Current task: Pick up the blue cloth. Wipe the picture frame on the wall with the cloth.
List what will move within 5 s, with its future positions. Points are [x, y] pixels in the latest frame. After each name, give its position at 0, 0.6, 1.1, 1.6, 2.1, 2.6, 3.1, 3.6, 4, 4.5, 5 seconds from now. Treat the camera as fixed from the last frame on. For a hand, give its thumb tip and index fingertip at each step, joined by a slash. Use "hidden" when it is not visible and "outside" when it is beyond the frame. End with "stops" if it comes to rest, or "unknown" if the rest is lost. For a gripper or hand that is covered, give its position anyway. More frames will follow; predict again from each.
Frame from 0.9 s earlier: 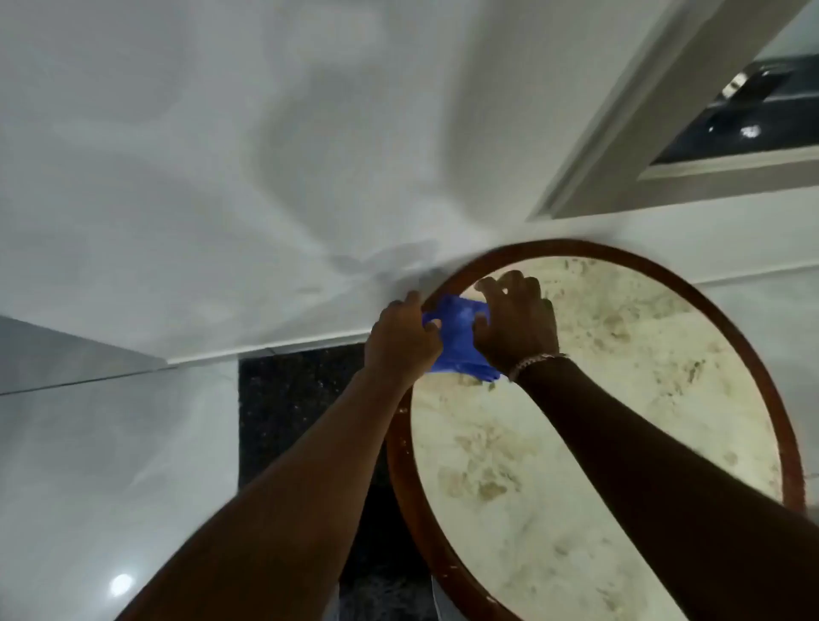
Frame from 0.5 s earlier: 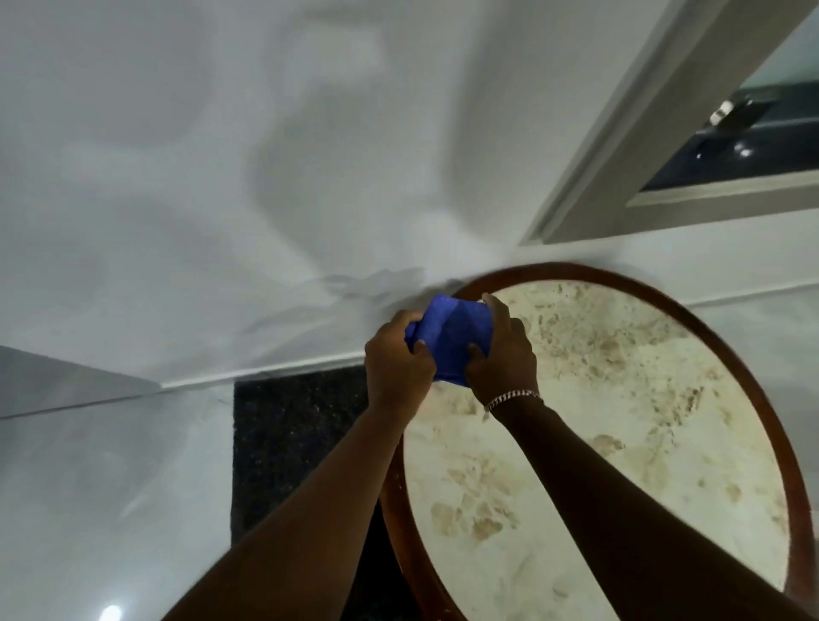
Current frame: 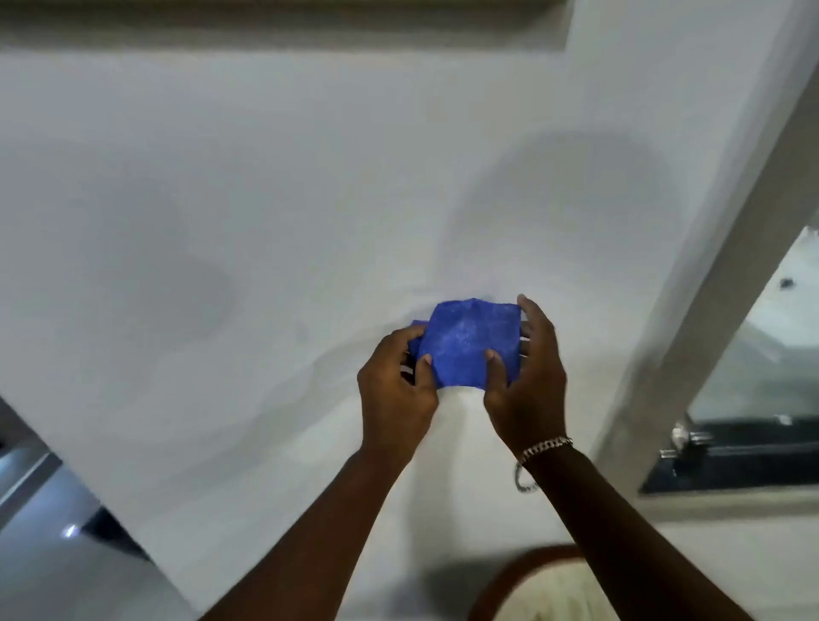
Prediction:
blue cloth: [468, 342] outside outside outside outside outside outside outside outside outside outside
left hand: [424, 349]/[423, 324] outside outside outside outside outside outside outside outside outside outside
right hand: [491, 342]/[524, 290] outside outside [308, 23]/outside outside outside outside [131, 4]/outside [145, 3]/outside outside outside

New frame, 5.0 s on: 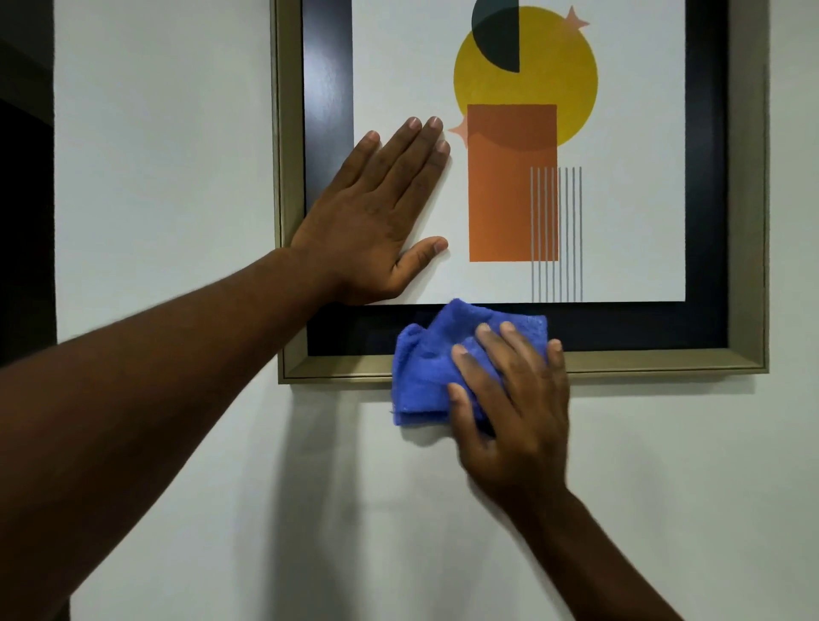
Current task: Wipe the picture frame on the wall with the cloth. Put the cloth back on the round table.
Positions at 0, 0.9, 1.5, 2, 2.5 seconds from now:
blue cloth: [468, 365] [390, 362] [584, 364] [681, 423] outside
left hand: [439, 236]/[437, 139] [435, 230]/[434, 140] [555, 348]/[498, 284] [620, 433]/[637, 400] outside
right hand: [466, 362]/[469, 339] [394, 361]/[396, 340] [605, 374]/[574, 347] [712, 446]/[763, 370] outside

